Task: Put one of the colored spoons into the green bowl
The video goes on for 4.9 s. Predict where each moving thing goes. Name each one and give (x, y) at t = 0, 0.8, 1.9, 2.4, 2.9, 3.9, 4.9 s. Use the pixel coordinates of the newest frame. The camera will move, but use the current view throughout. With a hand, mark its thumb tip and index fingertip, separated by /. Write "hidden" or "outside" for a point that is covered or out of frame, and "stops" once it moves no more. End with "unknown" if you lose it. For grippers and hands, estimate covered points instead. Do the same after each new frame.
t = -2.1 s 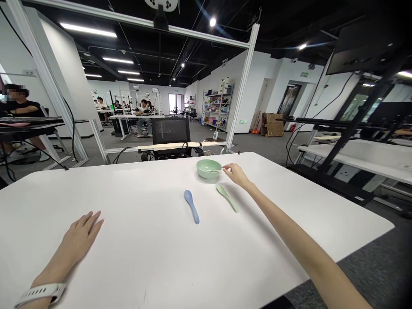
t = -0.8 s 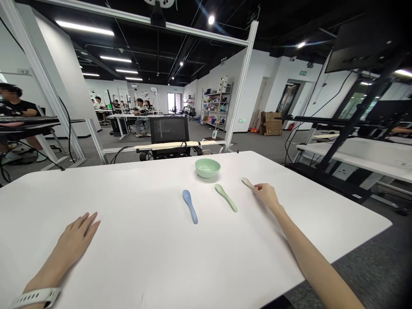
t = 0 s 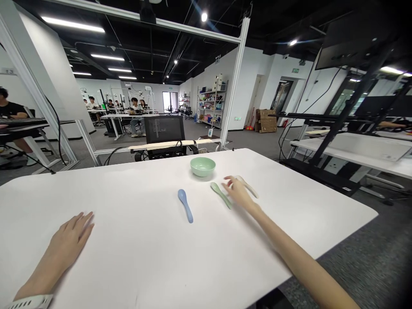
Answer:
blue spoon: (185, 205) (226, 182) (216, 191) (215, 191) (216, 191) (219, 196) (219, 196)
green spoon: (220, 194) (220, 195) (189, 203) stops
right hand: (223, 183)/(223, 181) (226, 184)/(226, 178) (217, 196)/(216, 189) (218, 196)/(216, 188) (218, 197)/(217, 188) (224, 187)/(219, 184) (242, 183)/(240, 180)

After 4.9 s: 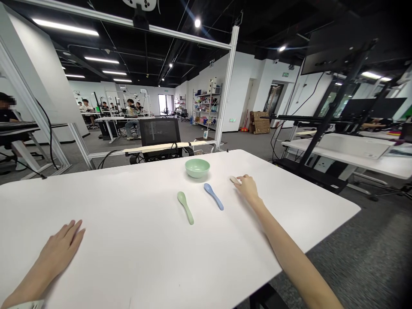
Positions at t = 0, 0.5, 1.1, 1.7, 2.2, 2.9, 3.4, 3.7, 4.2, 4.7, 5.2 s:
beige spoon: (236, 182) (220, 168) (199, 169) (201, 171) (201, 171) (199, 168) (199, 165) (200, 158) (183, 169) (165, 193) (176, 213)
left hand: (80, 231)/(79, 223) (79, 230)/(79, 223) (81, 231)/(79, 224) (80, 230)/(79, 223) (79, 230)/(79, 223) (85, 225)/(89, 218) (98, 214)/(97, 203) (98, 214)/(93, 206) (112, 206)/(109, 203) (170, 194)/(166, 203) (175, 204)/(174, 211)
right hand: (236, 183)/(234, 181) (223, 170)/(223, 171) (201, 166)/(203, 166) (219, 185)/(215, 183) (219, 191)/(214, 189) (202, 167)/(203, 167) (201, 165)/(201, 166) (200, 160)/(200, 159) (185, 172)/(185, 169) (165, 203)/(167, 199) (188, 206)/(184, 199)

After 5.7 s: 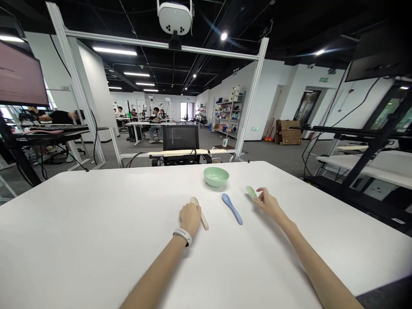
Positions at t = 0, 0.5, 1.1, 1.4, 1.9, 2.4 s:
right hand: (254, 198)/(256, 193) (259, 203)/(257, 199) (257, 198)/(259, 204) stops

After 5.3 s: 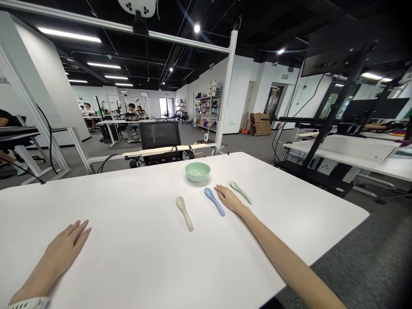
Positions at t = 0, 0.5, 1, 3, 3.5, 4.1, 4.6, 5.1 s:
beige spoon: (185, 213) (185, 213) (183, 208) (201, 175) (196, 173) (213, 179) (195, 202) (176, 212)
blue spoon: (214, 201) (214, 201) (214, 201) (214, 201) (214, 201) (214, 201) (201, 209) (184, 219)
right hand: (218, 192)/(213, 189) (219, 190)/(213, 186) (183, 218)/(180, 211) (219, 186)/(213, 184) (198, 173)/(201, 176) (214, 186)/(215, 186) (201, 207)/(203, 210) (183, 217)/(186, 218)

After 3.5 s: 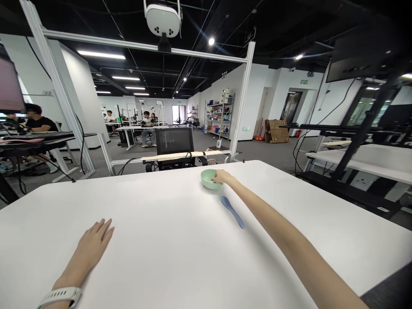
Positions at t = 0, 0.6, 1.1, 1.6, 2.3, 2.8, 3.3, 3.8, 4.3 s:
beige spoon: (212, 179) (231, 187) (213, 210) (196, 219) (229, 207) (229, 209) (230, 211) (230, 214) (230, 214)
blue spoon: (232, 211) (232, 211) (218, 218) (200, 227) (198, 222) stops
right hand: (213, 180)/(216, 184) (231, 194)/(232, 195) (218, 216)/(220, 219) (200, 225)/(202, 226) (233, 208)/(233, 210) (233, 211)/(232, 212) (232, 212)/(232, 212) (223, 208)/(219, 202) (203, 228)/(196, 222)

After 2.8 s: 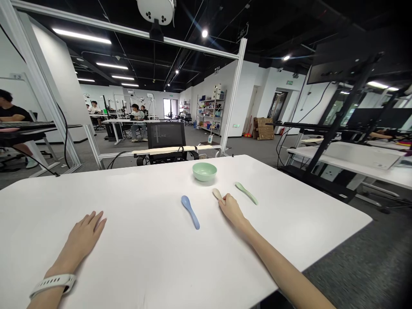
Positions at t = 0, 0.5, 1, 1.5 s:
right hand: (222, 200)/(222, 201) (221, 201)/(221, 201) (213, 197)/(210, 193) (194, 215)/(188, 211)

